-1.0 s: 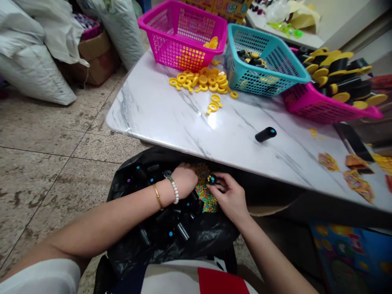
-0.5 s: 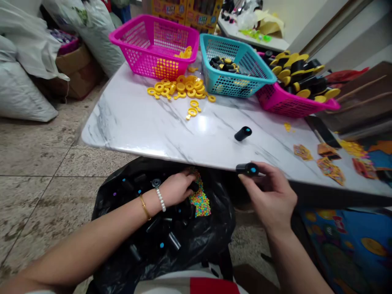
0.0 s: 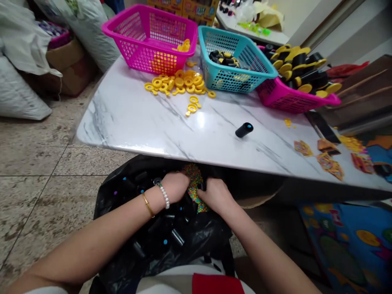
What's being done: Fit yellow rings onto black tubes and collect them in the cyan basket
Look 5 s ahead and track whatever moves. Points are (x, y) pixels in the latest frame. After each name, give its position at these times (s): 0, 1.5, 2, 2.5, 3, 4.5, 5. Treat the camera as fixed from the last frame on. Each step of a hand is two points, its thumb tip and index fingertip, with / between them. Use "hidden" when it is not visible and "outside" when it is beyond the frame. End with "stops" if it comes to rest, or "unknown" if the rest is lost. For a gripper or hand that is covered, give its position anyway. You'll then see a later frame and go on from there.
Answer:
black tube with blue dot: (203, 187) (245, 129) stops
plain black tube: hidden (194, 181) (190, 183) (189, 177) (202, 183) (277, 156) (271, 136)
left hand: (183, 185)/(186, 183) (202, 189)/(195, 183) (192, 180)/(190, 186) (184, 199)/(181, 196) (187, 177)/(189, 173) (214, 182)/(219, 177) (199, 125)/(192, 117)
right hand: (201, 189)/(205, 187) (238, 167)/(241, 155) (192, 189)/(191, 183) (189, 181)/(193, 179) (205, 187)/(201, 179) (271, 161)/(278, 154) (285, 152)/(287, 148)

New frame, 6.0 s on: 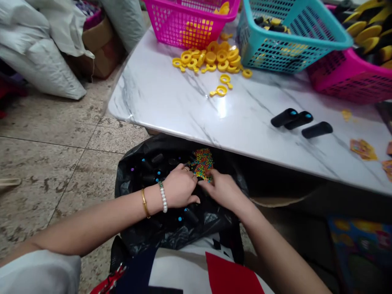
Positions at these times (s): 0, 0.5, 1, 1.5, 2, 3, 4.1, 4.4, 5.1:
black tube with blue dot: hidden (209, 168) (218, 172) (305, 140) (309, 138) stops
black tube with blue dot: hidden hidden hidden (208, 166) (213, 170) (230, 175) (289, 140) stops
left hand: (199, 201)/(194, 184) (200, 163)/(199, 161) (196, 160)/(195, 159) (212, 169)/(212, 162) (215, 173)/(213, 169) (198, 164)/(198, 164) (194, 177)/(198, 180) (206, 184)/(199, 178) (204, 188)/(197, 181)
right hand: (203, 181)/(205, 176) (211, 171)/(213, 165) (215, 177)/(220, 169) (297, 147)/(316, 143) (215, 177)/(212, 170) (230, 181)/(232, 167) (212, 173)/(215, 175) (206, 195)/(205, 186) (207, 165)/(212, 157)

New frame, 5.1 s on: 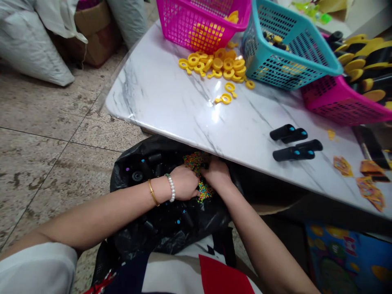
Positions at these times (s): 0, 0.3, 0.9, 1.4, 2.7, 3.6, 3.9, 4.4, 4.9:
black tube with purple dot: hidden hidden hidden hidden hidden (313, 180) (308, 160) stops
black tube with blue dot: hidden hidden hidden hidden hidden (207, 184) (210, 181) (208, 176) (205, 182)
left hand: (202, 195)/(194, 187) (202, 197)/(200, 185) (202, 196)/(204, 188) (202, 192)/(204, 187) (195, 192)/(198, 186) (206, 189)/(209, 183) (214, 191)/(210, 179) (204, 181)/(209, 173) (202, 181)/(206, 175)
right hand: (205, 171)/(210, 163) (215, 182)/(220, 171) (212, 177)/(213, 170) (203, 165)/(207, 163) unknown

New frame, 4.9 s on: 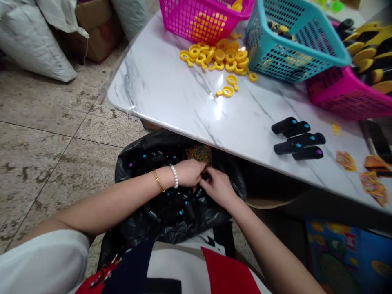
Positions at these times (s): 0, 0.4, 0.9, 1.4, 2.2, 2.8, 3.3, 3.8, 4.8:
black tube with blue dot: (205, 174) (206, 170) (206, 160) (215, 163) (221, 174) (226, 184) (325, 157) (329, 149) (329, 149)
left hand: (202, 173)/(206, 168) (206, 173)/(210, 167) (196, 171)/(198, 170) (200, 169)/(199, 170) (205, 182)/(204, 178) (157, 153)/(147, 143) unknown
right hand: (202, 180)/(203, 175) (208, 173)/(207, 170) (201, 156)/(206, 165) (212, 166)/(215, 158) (203, 153)/(205, 153) (226, 190)/(228, 181) (323, 163)/(331, 159) (238, 186)/(232, 174) (209, 160)/(212, 157)

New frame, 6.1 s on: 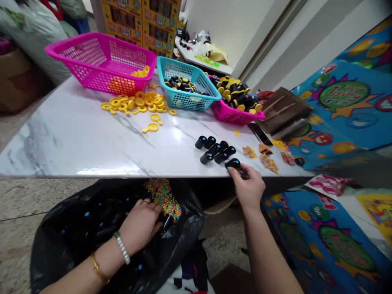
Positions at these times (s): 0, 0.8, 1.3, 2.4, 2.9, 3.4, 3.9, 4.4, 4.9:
black tube with blue dot: hidden (156, 200) (159, 202) (198, 191) (237, 158) stops
black tube with blue dot: hidden hidden hidden hidden (163, 208) (165, 209) (156, 207) (148, 192) (160, 183)
left hand: (160, 221)/(161, 214) (157, 203)/(160, 194) (155, 203)/(154, 201) (157, 223)/(158, 217) (165, 212)/(169, 201) (162, 209)/(161, 205) (158, 210)/(155, 211) (147, 191)/(151, 186) (152, 199)/(150, 200)
right hand: (231, 166)/(237, 163) (158, 204)/(162, 192) (161, 207)/(157, 196) (190, 197)/(192, 184) (238, 167)/(247, 158) (165, 212)/(160, 202) (153, 205)/(150, 205) (150, 192)/(153, 184) (158, 186)/(162, 182)

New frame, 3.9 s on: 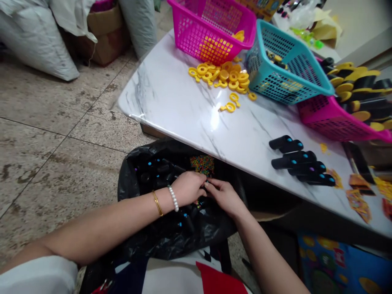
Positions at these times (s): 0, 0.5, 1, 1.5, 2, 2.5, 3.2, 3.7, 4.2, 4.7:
black tube with blue dot: (284, 163) (284, 163) (284, 163) (284, 163) (284, 163) (284, 163) (284, 163) (284, 163) (289, 160) (286, 142)
black tube with blue dot: (205, 186) (204, 170) (208, 166) (222, 173) (207, 164) (224, 173) (301, 198) (307, 178) (308, 178) (297, 150)
left hand: (206, 190)/(202, 189) (203, 169)/(208, 166) (200, 177)/(197, 177) (203, 183)/(200, 179) (204, 189)/(199, 187) (204, 188)/(202, 185) (221, 196)/(224, 193) (275, 176)/(280, 130) (292, 183)/(332, 129) (285, 159)/(315, 130)
right hand: (205, 184)/(199, 182) (207, 170)/(208, 164) (206, 168)/(209, 166) (220, 177)/(225, 167) (205, 170)/(208, 167) (220, 177)/(224, 168) (292, 203)/(298, 193) (300, 181)/(311, 183) (294, 182)/(369, 157) (291, 156)/(324, 131)

